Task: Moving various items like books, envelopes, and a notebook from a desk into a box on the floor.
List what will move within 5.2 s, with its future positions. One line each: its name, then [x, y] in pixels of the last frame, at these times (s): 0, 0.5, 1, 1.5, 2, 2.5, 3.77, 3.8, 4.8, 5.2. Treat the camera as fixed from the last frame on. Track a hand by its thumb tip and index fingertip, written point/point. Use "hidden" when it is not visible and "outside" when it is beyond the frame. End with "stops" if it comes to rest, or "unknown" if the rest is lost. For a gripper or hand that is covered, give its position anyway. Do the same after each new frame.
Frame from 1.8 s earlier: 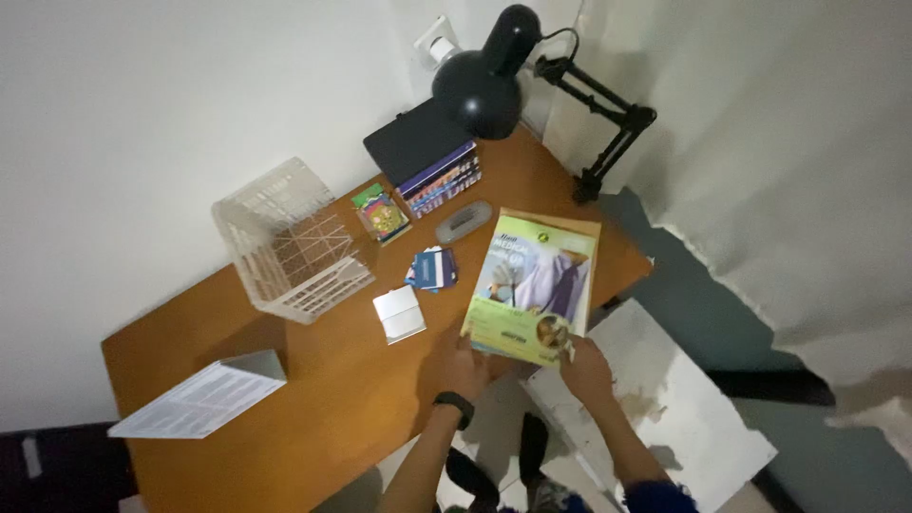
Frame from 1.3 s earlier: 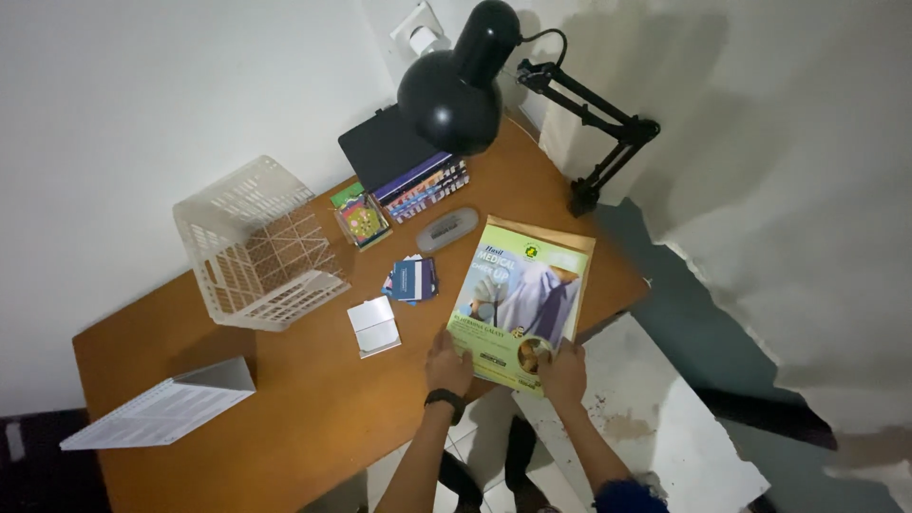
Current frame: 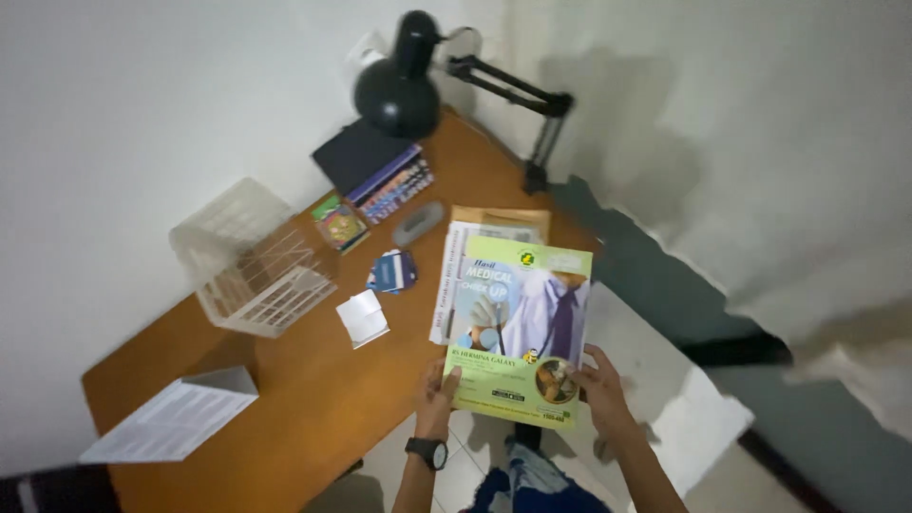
green medical check-up booklet: [519, 331] [616, 443] [712, 496] outside [586, 501] [581, 475] [682, 445] [684, 445] [684, 440] [667, 432]
grey sock: [620, 412] [620, 412] [620, 412] [620, 412] [620, 412] [618, 440] [672, 447] [674, 446] [682, 449] [670, 480]
left hand: [456, 369]/[454, 361] [542, 484]/[539, 460] outside outside outside outside [655, 496]/[633, 475] [658, 497]/[636, 475] outside/[661, 493] outside/[672, 497]
right hand: [570, 369]/[573, 350] outside/[668, 503] outside outside [682, 511]/[673, 491] [656, 475]/[643, 457] [735, 478]/[750, 455] [740, 476]/[765, 456] [711, 471]/[705, 453] outside/[719, 511]

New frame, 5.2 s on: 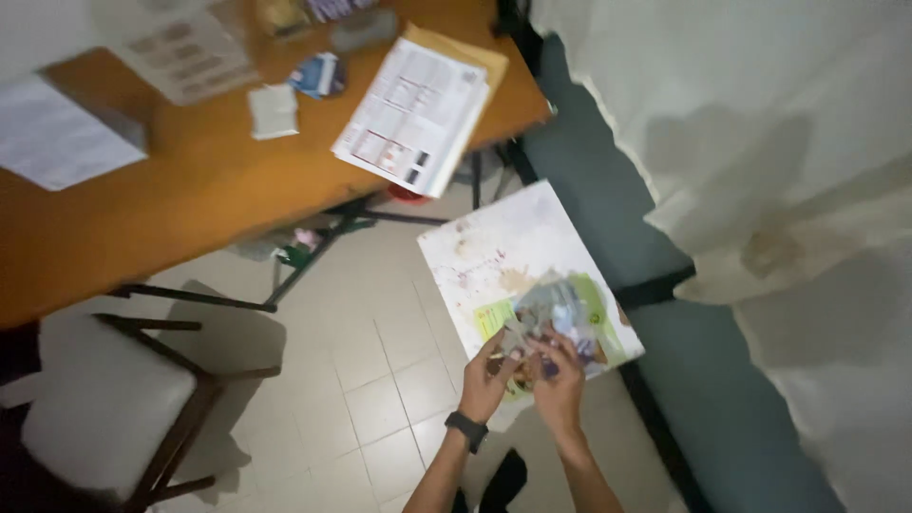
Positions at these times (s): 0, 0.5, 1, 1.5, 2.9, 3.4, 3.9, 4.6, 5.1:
grey sock: [522, 338] [339, 348] [211, 280] [218, 181] [248, 165] stops
printed BDS poster sheet: [410, 117] [410, 117] [410, 117] [410, 117] [425, 121] [422, 123] [419, 115] [403, 226] [482, 330]
left hand: [516, 358]/[505, 333] [299, 351]/[303, 355] [178, 291]/[175, 297] [181, 214]/[176, 202] [379, 155]/[365, 133] [375, 156]/[364, 133] [346, 135]/[333, 118] [321, 243]/[329, 245] [387, 355]/[389, 332]
right hand: [536, 353]/[531, 339] [354, 355]/[349, 341] [202, 277]/[203, 264] [203, 175]/[191, 167] [421, 144]/[443, 142] [421, 141]/[436, 149] [430, 132]/[436, 137] [405, 279]/[416, 277] [479, 387]/[488, 384]

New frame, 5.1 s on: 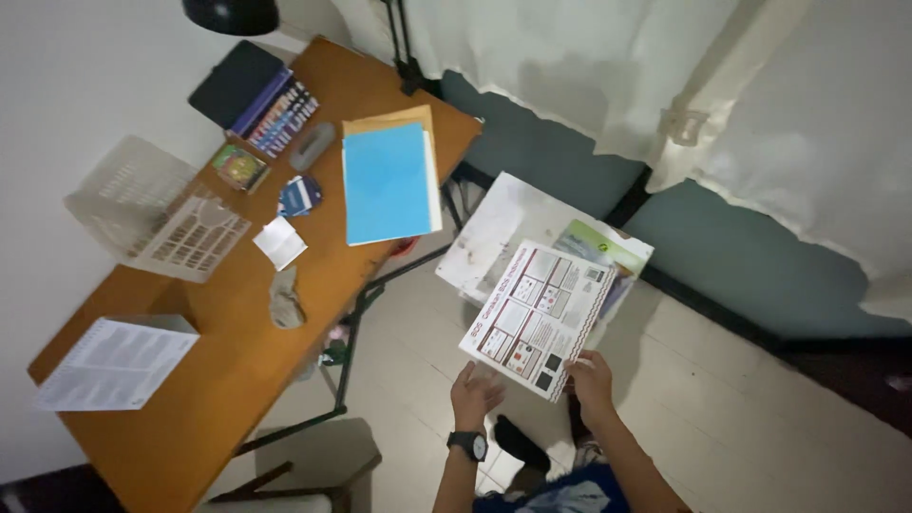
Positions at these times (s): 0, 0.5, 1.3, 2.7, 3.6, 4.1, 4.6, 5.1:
printed BDS poster sheet: [539, 319] [601, 289] [586, 281] [570, 273] stops
left hand: [485, 378]/[472, 362] [570, 350]/[549, 344] [586, 355]/[572, 350] [404, 381]/[401, 372] [377, 238]/[354, 231] [370, 235]/[352, 227] [372, 235]/[354, 227] [340, 235]/[355, 234]
right hand: [568, 361]/[572, 355] [611, 326]/[616, 321] [597, 322]/[599, 329] [445, 346]/[442, 340] [428, 228]/[438, 213] [416, 220]/[426, 216] [401, 207]/[415, 208] [391, 200]/[398, 201]

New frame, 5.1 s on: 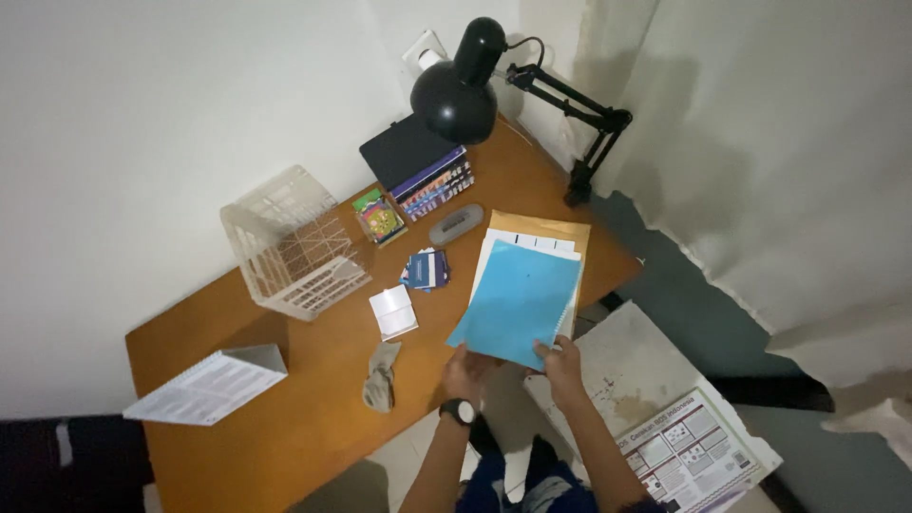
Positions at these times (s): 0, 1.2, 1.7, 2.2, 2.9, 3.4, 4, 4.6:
blue folder: [516, 305] [539, 450] outside [716, 511] [688, 462] stops
left hand: [461, 343]/[472, 339] outside/[479, 487] outside outside outside outside outside [485, 480]/[490, 466]
right hand: [535, 340]/[539, 337] [574, 512]/[575, 491] outside outside outside/[706, 507] outside outside [556, 447]/[554, 438]

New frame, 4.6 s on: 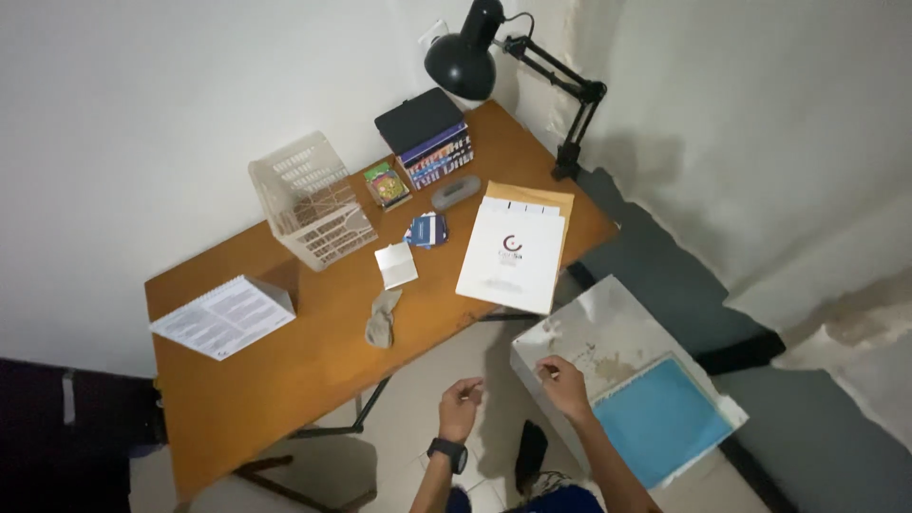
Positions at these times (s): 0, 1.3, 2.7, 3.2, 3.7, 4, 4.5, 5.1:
white CenSa folder with red logo: [510, 258] [511, 247] [514, 305] [557, 434] [617, 452] [638, 428] [630, 407] [648, 410]
left hand: [476, 389]/[481, 380] [492, 277]/[483, 253] [481, 329]/[480, 324] [518, 453]/[518, 450] [572, 472]/[562, 469] [591, 494]/[586, 487] [623, 503]/[620, 494] outside/[600, 508]
right hand: [540, 367]/[539, 363] [538, 266]/[554, 271] [552, 332]/[554, 333] [610, 472]/[609, 475] [664, 496]/[664, 499] [674, 467]/[677, 473] [660, 449]/[661, 447] [642, 510]/[640, 509]

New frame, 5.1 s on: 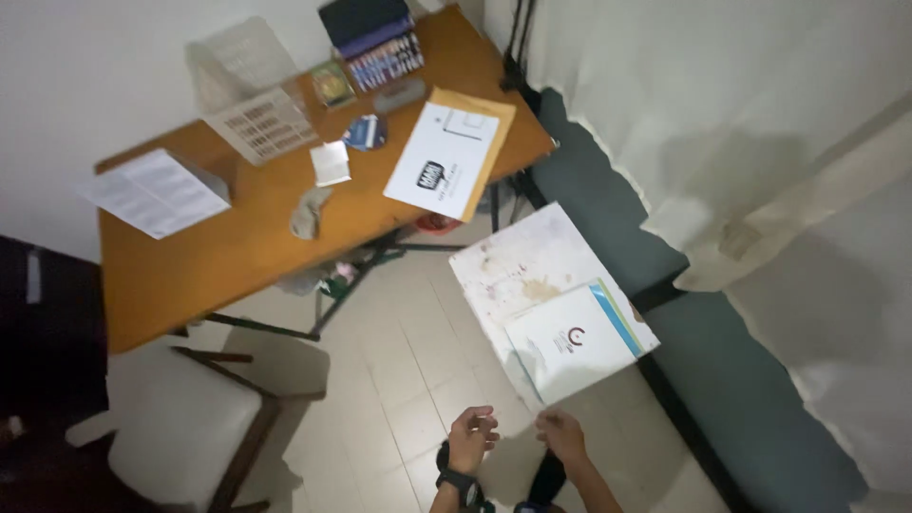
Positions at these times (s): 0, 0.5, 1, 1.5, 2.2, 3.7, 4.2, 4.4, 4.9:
white MARI Institute booklet: [442, 160] [442, 160] [442, 160] [442, 160] [436, 147] [420, 223] [459, 352] [493, 364] [574, 347]
left hand: [490, 417]/[491, 410] [391, 402]/[394, 394] [377, 329]/[383, 319] [388, 224]/[391, 217] [402, 193]/[392, 174] [363, 248]/[370, 242] [399, 353]/[405, 348] [419, 380]/[418, 371] [487, 403]/[489, 396]
right hand: [538, 417]/[539, 417] [469, 393]/[461, 383] [444, 320]/[442, 313] [447, 222]/[449, 211] [452, 183]/[468, 188] [450, 257]/[452, 255] [486, 387]/[492, 379] [515, 405]/[520, 396] [583, 387]/[589, 379]

